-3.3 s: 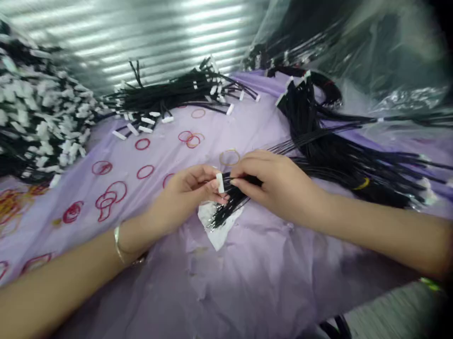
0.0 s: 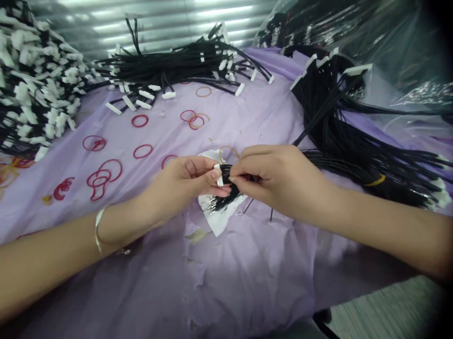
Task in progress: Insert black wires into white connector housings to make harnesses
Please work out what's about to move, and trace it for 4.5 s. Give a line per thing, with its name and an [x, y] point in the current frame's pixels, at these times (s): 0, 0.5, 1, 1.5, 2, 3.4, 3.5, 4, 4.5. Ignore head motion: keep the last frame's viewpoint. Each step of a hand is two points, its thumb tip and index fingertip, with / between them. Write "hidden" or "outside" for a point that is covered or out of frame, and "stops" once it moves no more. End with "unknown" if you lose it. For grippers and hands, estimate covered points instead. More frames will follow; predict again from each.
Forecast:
black wire harness with white connectors: [228, 173] [231, 160] [235, 160] [233, 165] [231, 166] [226, 169] [225, 170] [224, 161] [227, 162]
left hand: [230, 173]/[232, 177] [217, 160]/[221, 168] [216, 159]/[225, 164] [224, 167]/[229, 169] [224, 168]/[231, 171] [228, 170]/[232, 174] [229, 170]/[233, 176] [221, 160]/[218, 170] [222, 163]/[221, 174]
right hand: [235, 176]/[238, 189] [252, 183]/[242, 186] [263, 192]/[267, 195] [246, 167]/[246, 173] [245, 173]/[246, 180] [232, 171]/[235, 181] [229, 172]/[232, 180] [234, 186]/[235, 190] [240, 182]/[236, 186]

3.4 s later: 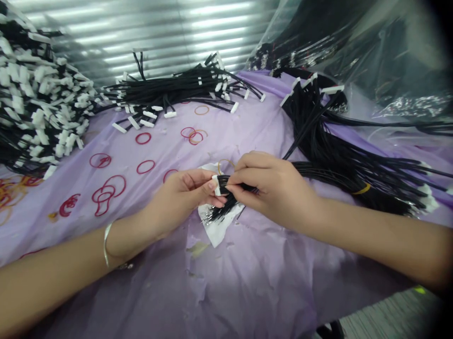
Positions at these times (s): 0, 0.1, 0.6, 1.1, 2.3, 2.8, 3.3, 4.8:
left hand: [226, 183]/[230, 186] [226, 183]/[231, 188] [219, 174]/[217, 183] [220, 176]/[220, 187] [222, 183]/[224, 189] [223, 185]/[221, 196] [223, 187]/[223, 199] [221, 180]/[220, 188]
right hand: [230, 183]/[233, 193] [227, 185]/[231, 192] [232, 198]/[234, 201] [237, 195]/[233, 199] [245, 180]/[248, 187] [240, 183]/[243, 191] [236, 185]/[242, 194] [246, 205]/[249, 209]

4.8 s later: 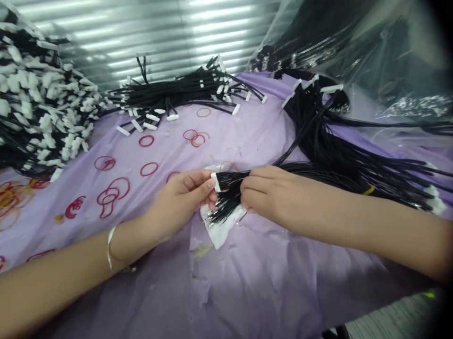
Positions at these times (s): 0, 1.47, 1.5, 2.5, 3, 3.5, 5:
left hand: [224, 182]/[223, 190] [226, 184]/[225, 191] [226, 185]/[226, 191] [231, 189]/[229, 194] [230, 192]/[227, 196] [223, 182]/[221, 185] [224, 189]/[228, 189]
right hand: [250, 206]/[252, 211] [241, 180]/[242, 184] [241, 180]/[243, 184] [245, 185]/[245, 190] [237, 184]/[236, 188] [234, 203]/[234, 208] [249, 183]/[252, 191]

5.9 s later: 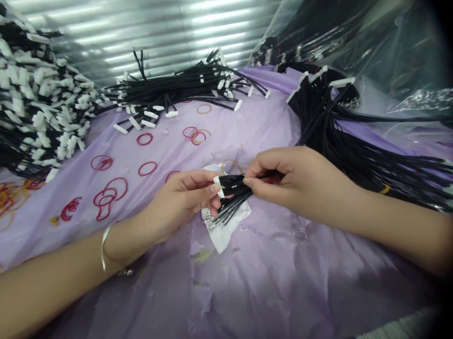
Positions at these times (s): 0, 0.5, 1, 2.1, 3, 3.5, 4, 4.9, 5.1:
black wire harness with white connectors: [232, 183] [228, 186] [227, 186] [285, 165] [389, 122] hidden hidden hidden hidden
black wire harness with white connectors: hidden hidden hidden hidden hidden hidden hidden [140, 53] outside
left hand: [226, 189]/[230, 188] [229, 193]/[230, 196] [229, 192]/[229, 192] [225, 198]/[234, 190] [237, 221]/[248, 193] [236, 221]/[251, 194] [239, 230]/[251, 198] [218, 192]/[225, 191] [215, 184]/[222, 184]
right hand: [251, 185]/[251, 192] [235, 192]/[240, 204] [237, 198]/[235, 196] [293, 165]/[274, 163] [384, 117]/[377, 116] [289, 138]/[273, 122] [262, 75]/[261, 61] [122, 28]/[140, 46] outside

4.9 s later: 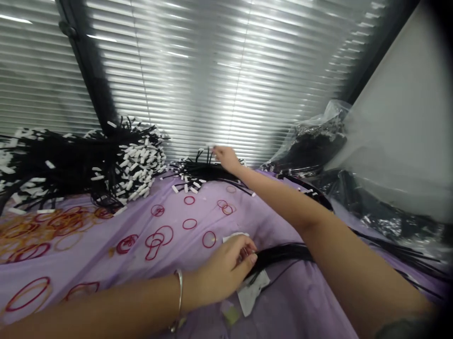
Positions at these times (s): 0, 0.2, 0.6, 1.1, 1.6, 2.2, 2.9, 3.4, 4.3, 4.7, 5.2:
black wire harness with white connectors: [211, 158] [225, 133] [248, 126] [316, 120] [254, 230] [278, 233] [284, 241] [263, 248] [262, 250] stops
black two-wire lead with white connectors: hidden hidden [208, 156] [229, 211] stops
bundle of black wires with yellow band: [294, 251] [294, 251] [294, 251] [294, 251] [294, 251] [268, 281] [328, 261] stops
left hand: [253, 254]/[255, 255] [251, 247]/[252, 249] [250, 244]/[251, 246] [237, 220]/[246, 230] [246, 232]/[245, 237] [251, 238]/[249, 240] [260, 254]/[263, 257] [256, 256]/[256, 251] [258, 258]/[258, 253] [259, 259]/[262, 254] [260, 260]/[262, 258]
right hand: [210, 150]/[211, 155] [235, 99]/[230, 112] [273, 77]/[262, 89] [267, 138]/[254, 137] [262, 229]/[251, 224] [271, 272]/[269, 276] [273, 263]/[272, 267] [272, 254]/[275, 264] [269, 255]/[274, 267] stops

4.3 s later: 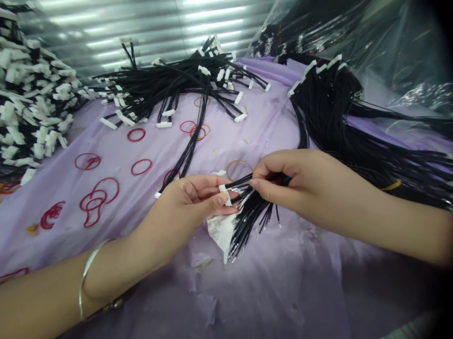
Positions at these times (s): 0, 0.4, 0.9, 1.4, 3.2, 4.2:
right hand: [254, 184]/[261, 198] [252, 185]/[255, 197] [252, 186]/[256, 198] [253, 188]/[255, 198] [261, 191]/[253, 197] [256, 207]/[253, 212]

